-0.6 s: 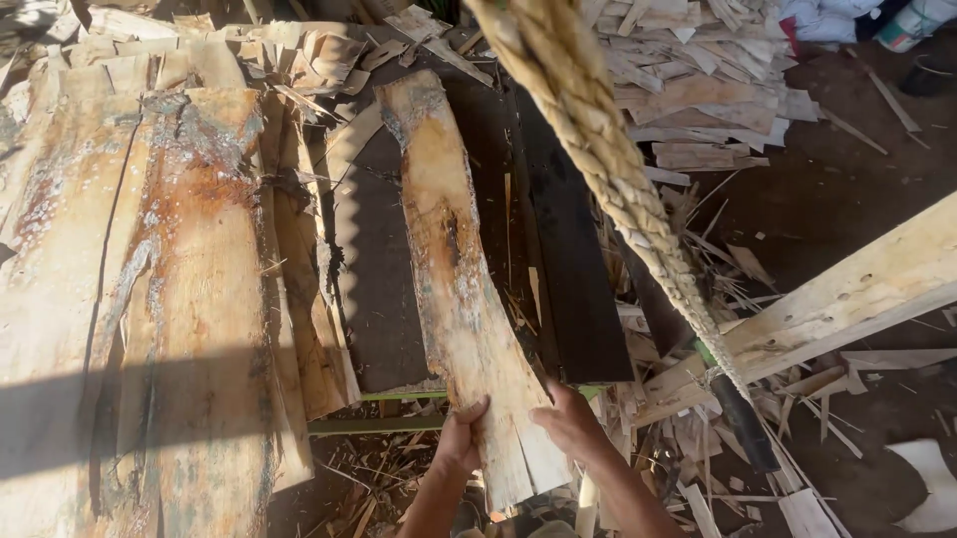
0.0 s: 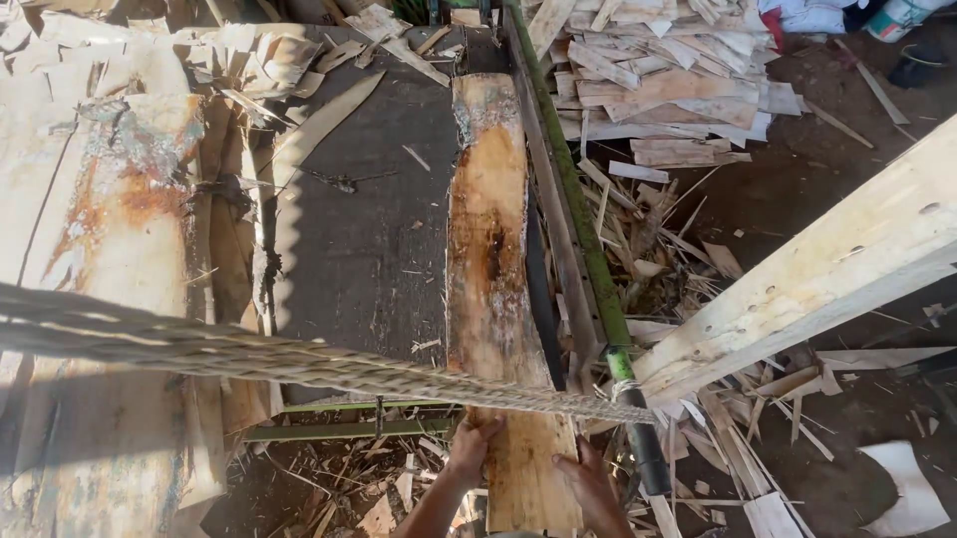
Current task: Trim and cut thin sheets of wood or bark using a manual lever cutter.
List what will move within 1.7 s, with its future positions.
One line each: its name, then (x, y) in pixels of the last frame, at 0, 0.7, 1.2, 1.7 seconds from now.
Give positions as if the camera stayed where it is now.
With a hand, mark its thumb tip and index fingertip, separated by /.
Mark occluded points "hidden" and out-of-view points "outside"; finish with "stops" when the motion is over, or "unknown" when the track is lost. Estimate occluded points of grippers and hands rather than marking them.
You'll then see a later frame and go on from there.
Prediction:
narrow bark-edged wood sheet: (496, 306) (501, 312) (503, 282) (508, 272)
green cutter lever with blade: (589, 254) (585, 260) (574, 251) (566, 251)
left hand: (501, 416)/(502, 414) (496, 440)/(499, 428) (513, 396)/(502, 369) (526, 391)/(512, 371)
right hand: (555, 454)/(563, 433) (612, 446)/(618, 420) (603, 445)/(612, 415) (594, 451)/(612, 424)

